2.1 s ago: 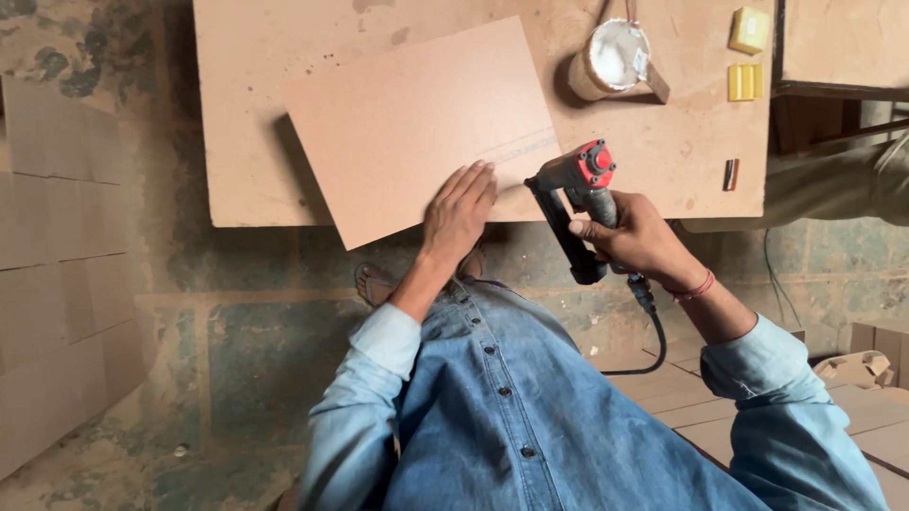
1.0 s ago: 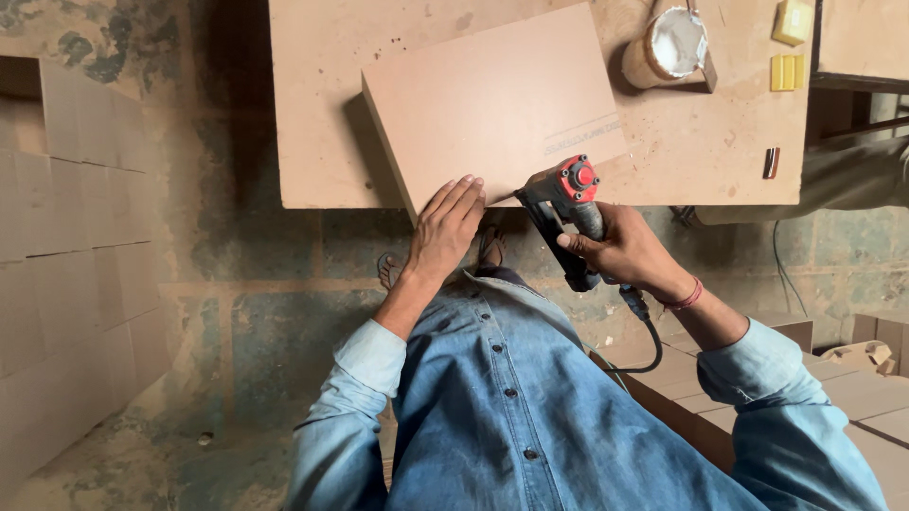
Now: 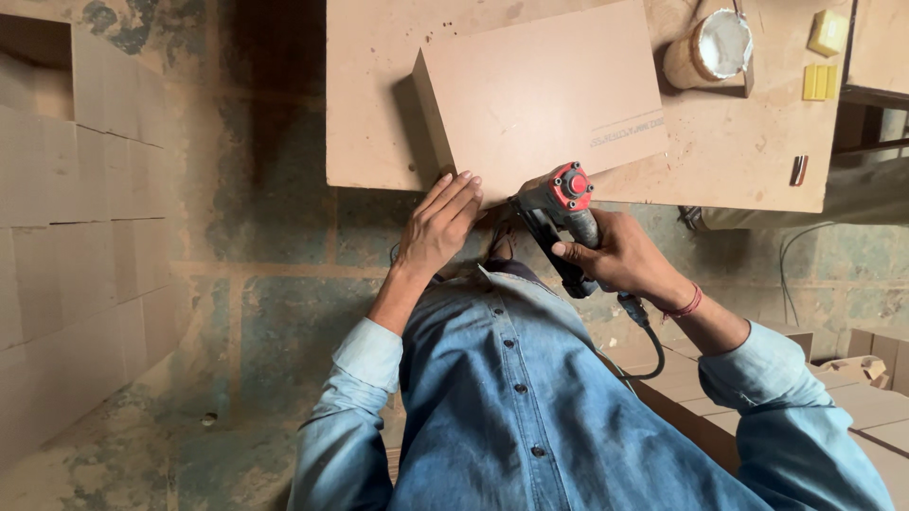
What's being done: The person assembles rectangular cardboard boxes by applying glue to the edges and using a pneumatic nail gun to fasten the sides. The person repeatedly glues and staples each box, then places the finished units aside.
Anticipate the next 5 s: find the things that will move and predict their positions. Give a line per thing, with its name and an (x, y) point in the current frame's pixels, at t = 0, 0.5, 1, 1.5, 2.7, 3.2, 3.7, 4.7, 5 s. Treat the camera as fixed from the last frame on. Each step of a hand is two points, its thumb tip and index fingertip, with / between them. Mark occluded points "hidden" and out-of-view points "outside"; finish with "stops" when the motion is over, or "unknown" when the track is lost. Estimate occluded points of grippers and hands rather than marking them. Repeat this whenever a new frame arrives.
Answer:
rectangular brown board box: (540, 99) (542, 100) (539, 105) (531, 121) (548, 116) (526, 112) (482, 75) (496, 73) (497, 73)
grey and red pneumatic nail gun: (560, 217) (561, 218) (705, 192) (730, 155) (731, 146) stops
flat wooden glue spreader: (747, 71) (747, 71) (747, 71) (747, 71) (752, 61) (738, 79) (712, 95) (634, 159) (631, 176)
left hand: (474, 203)/(477, 191) (476, 201)/(479, 190) (467, 174)/(422, 151) (479, 200)/(448, 183) (443, 171)/(429, 144) (429, 146)/(423, 120) (368, 74)/(352, 46) (450, 197)/(422, 186) (475, 175)/(445, 143)
right hand: (556, 249)/(569, 243) (556, 249)/(572, 241) (696, 198)/(698, 211) (740, 150)/(730, 159) (740, 87)/(750, 70) (745, 98)/(740, 88) (712, 109)/(697, 99) (641, 157)/(620, 146) (640, 184)/(618, 170)

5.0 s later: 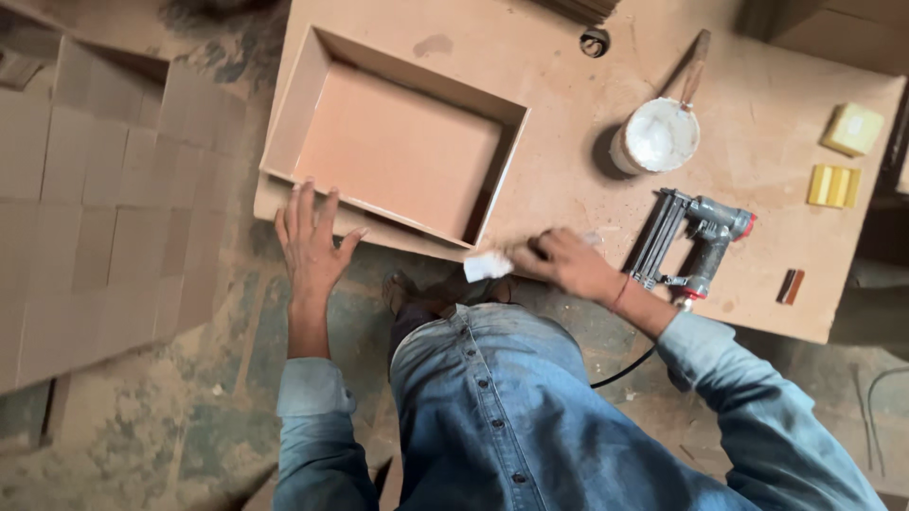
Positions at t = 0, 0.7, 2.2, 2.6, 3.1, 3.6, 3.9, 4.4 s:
rectangular brown board box: (398, 139) (407, 152) (395, 109) (384, 109) (384, 109) (390, 110) (397, 112) (406, 148)
flat wooden glue spreader: (518, 257) (479, 267) (469, 273) (514, 223) (507, 227) (457, 246) (573, 219) (543, 210)
left hand: (360, 229)/(331, 197) (296, 212)/(285, 197) (412, 226)/(407, 230) (310, 185)/(314, 180) (308, 187)/(312, 175) (332, 185)/(353, 149) (345, 186)/(346, 154) (407, 202)/(397, 172)
right hand: (543, 266)/(509, 249) (484, 301)/(486, 261) (457, 287)/(475, 264) (503, 244)/(517, 218) (495, 252)/(504, 224) (470, 281)/(461, 239) (562, 240)/(574, 214) (530, 227)/(550, 200)

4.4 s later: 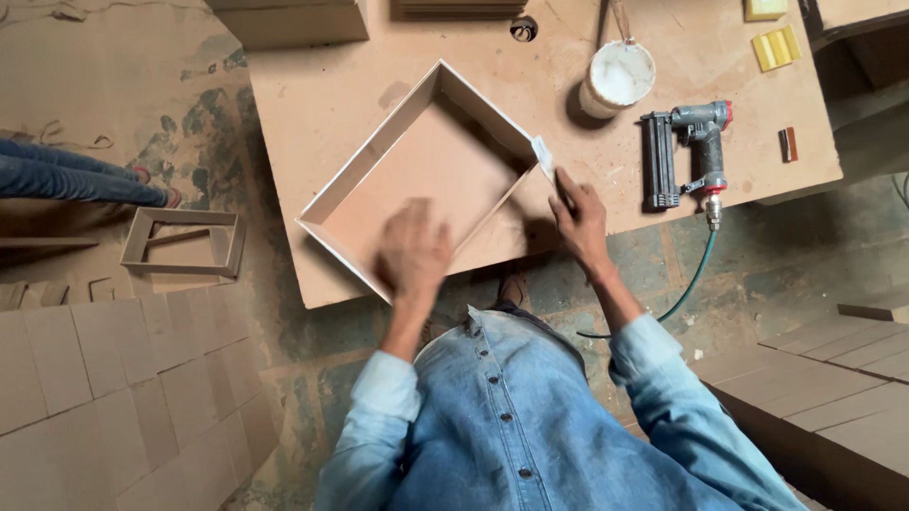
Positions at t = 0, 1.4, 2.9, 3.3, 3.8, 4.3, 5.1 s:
rectangular brown board box: (422, 182) (423, 183) (439, 168) stops
flat wooden glue spreader: (555, 180) (547, 197) (624, 126) stops
flat brown board sheet with printed text: hidden hidden outside outside (500, 4) (436, 151) (438, 159)
left hand: (442, 227)/(424, 206) (367, 275)/(358, 270) (378, 232)/(343, 222) (388, 264)/(359, 258) (430, 223)/(337, 186) (406, 247)/(340, 216) (406, 257)/(358, 231)
right hand: (552, 199)/(558, 169) (554, 204)/(547, 216) (540, 12)/outside (492, 2)/outside (654, 19)/(663, 22) (548, 150)/(547, 132) (564, 169)/(565, 152)

